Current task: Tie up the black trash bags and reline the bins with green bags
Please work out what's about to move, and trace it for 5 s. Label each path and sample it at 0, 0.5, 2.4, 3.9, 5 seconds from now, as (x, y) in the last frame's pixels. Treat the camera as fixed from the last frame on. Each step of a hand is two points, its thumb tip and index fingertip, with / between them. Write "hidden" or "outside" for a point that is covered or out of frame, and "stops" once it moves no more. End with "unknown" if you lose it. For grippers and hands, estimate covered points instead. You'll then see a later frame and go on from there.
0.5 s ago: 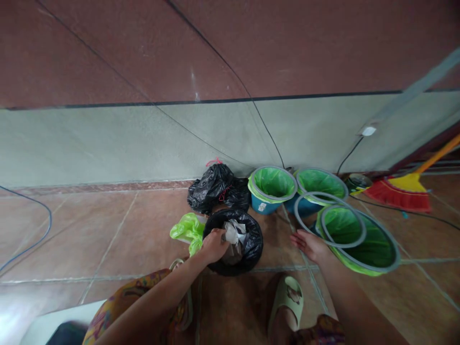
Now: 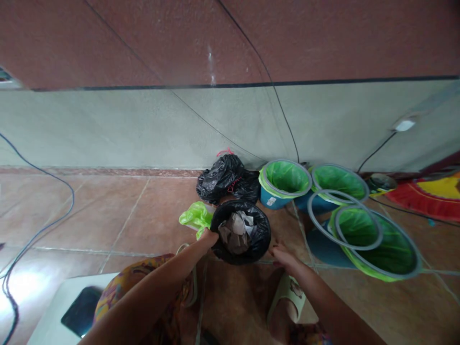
black drawstring trash bag: (241, 233) (241, 233) (238, 230) (252, 221) (246, 231)
right hand: (266, 248)/(270, 238) (262, 263)/(260, 258) (257, 238)/(250, 241) unknown

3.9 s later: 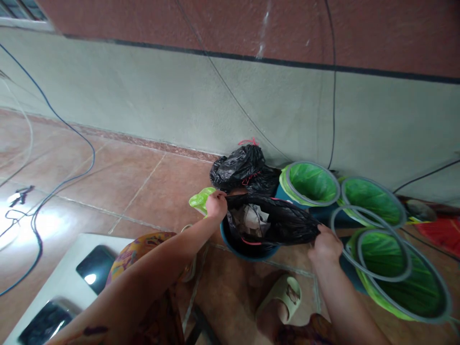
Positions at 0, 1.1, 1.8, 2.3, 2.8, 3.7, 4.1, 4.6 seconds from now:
black drawstring trash bag: (267, 220) (258, 229) (253, 232) (253, 232) (258, 232) (256, 234) (260, 235) (260, 236)

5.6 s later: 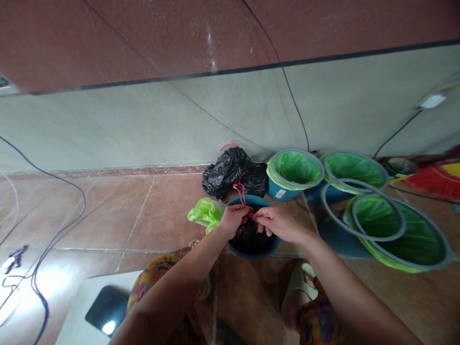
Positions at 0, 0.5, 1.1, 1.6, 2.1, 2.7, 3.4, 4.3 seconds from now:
left hand: (251, 209)/(253, 212) (253, 221)/(260, 222) (254, 214)/(260, 213) (249, 215)/(250, 219) (244, 214)/(242, 219) (259, 220)/(256, 221) (252, 214)/(250, 215) (247, 214)/(251, 213)
right hand: (257, 218)/(253, 223) (256, 216)/(245, 220) (256, 216)/(251, 217) (264, 209)/(261, 213) (274, 212)/(271, 219) (257, 209)/(252, 213) (254, 215)/(252, 221) (253, 215)/(247, 218)

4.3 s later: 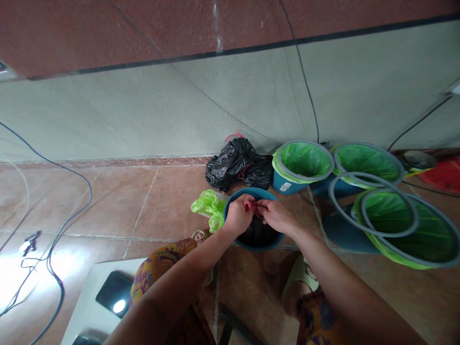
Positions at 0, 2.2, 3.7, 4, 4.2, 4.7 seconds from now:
black drawstring trash bag: (258, 229) (261, 218) (230, 184) stops
green plastic bag: (209, 207) (209, 207) (209, 207) (204, 219) (205, 220) (204, 191)
left hand: (251, 207)/(256, 205) (259, 196)/(261, 190) unknown
right hand: (258, 207)/(251, 210) (268, 195)/(267, 197) (228, 185)/(232, 177) (208, 210)/(206, 206) (206, 212)/(207, 210) (241, 178)/(245, 173)

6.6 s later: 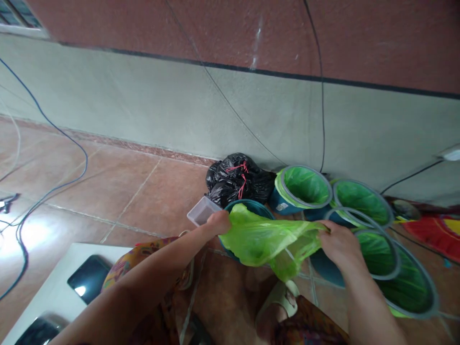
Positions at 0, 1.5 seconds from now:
left hand: (233, 229)/(232, 225) (242, 212)/(243, 218)
right hand: (321, 229)/(314, 225) (286, 231)/(298, 216)

